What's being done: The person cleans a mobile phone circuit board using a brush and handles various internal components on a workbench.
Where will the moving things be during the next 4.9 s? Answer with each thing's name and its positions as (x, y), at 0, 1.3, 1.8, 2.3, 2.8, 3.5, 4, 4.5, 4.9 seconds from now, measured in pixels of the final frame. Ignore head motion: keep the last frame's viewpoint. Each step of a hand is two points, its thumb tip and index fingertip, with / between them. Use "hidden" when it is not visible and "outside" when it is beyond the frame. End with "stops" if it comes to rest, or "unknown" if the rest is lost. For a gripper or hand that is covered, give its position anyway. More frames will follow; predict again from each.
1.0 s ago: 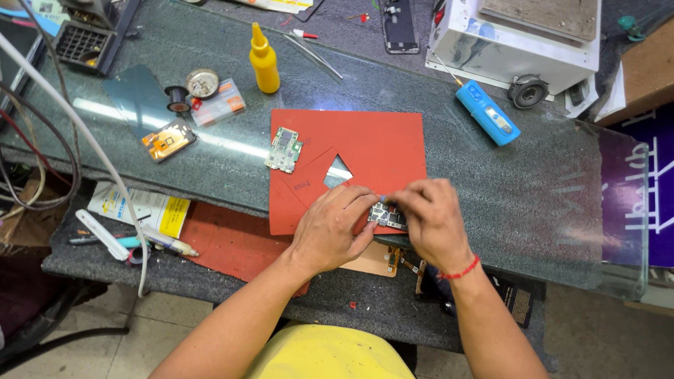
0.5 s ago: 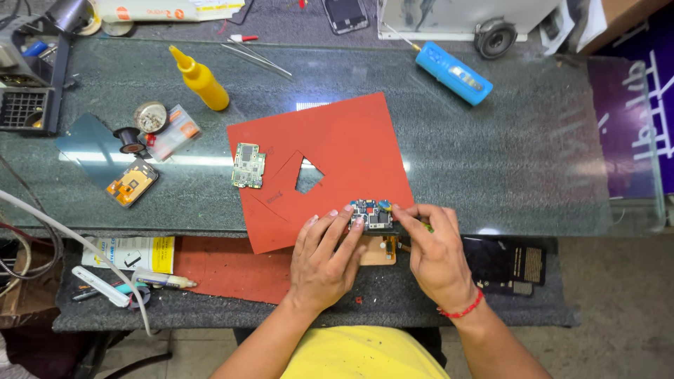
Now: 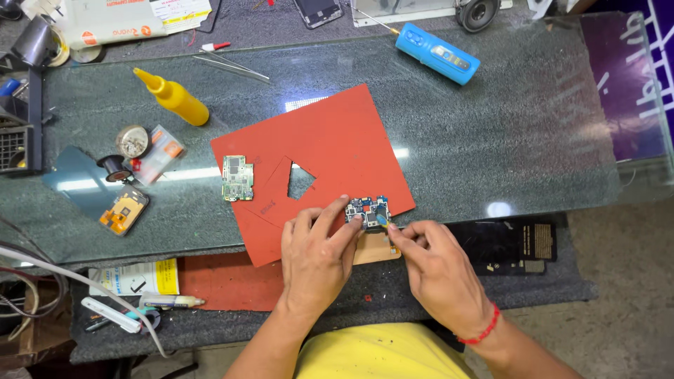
blue phone circuit board: (368, 213) (355, 198) (358, 199) (356, 204) (356, 201) stops
small yellow-green brush with blue head: (396, 231) (391, 190) (383, 183) (378, 186) (388, 193) (390, 207) (389, 190) (388, 196) (383, 206)
right hand: (405, 246)/(388, 221) (391, 202)/(367, 190) (386, 200)/(365, 193) (374, 199)/(356, 193) (397, 204)/(373, 200) (400, 212)/(380, 213) (398, 208)/(376, 197) (390, 210)/(366, 203) (386, 205)/(364, 202)

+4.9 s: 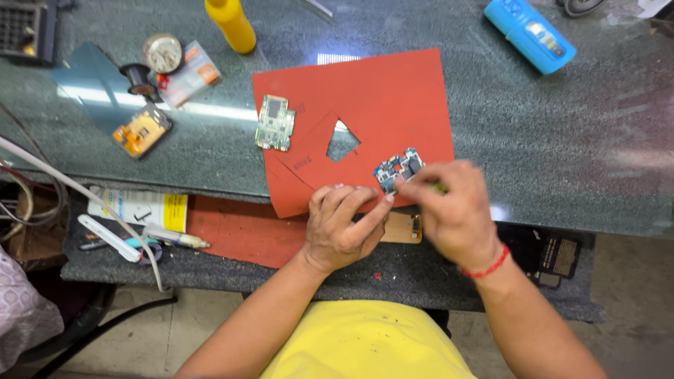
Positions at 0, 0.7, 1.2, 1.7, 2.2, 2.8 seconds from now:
small yellow-green brush with blue head: (423, 185) (427, 171) (421, 174) (423, 180) (420, 182) (430, 170)
left hand: (380, 214)/(388, 198) (383, 216)/(393, 201) (384, 216)/(395, 203) (384, 218)/(396, 202) (386, 221)/(393, 206) (392, 226)/(394, 207)
right hand: (427, 185)/(405, 176) (437, 175)/(426, 178) (429, 177)/(416, 181) (433, 180)/(419, 182) (434, 177)/(421, 186) (442, 171)/(429, 179)

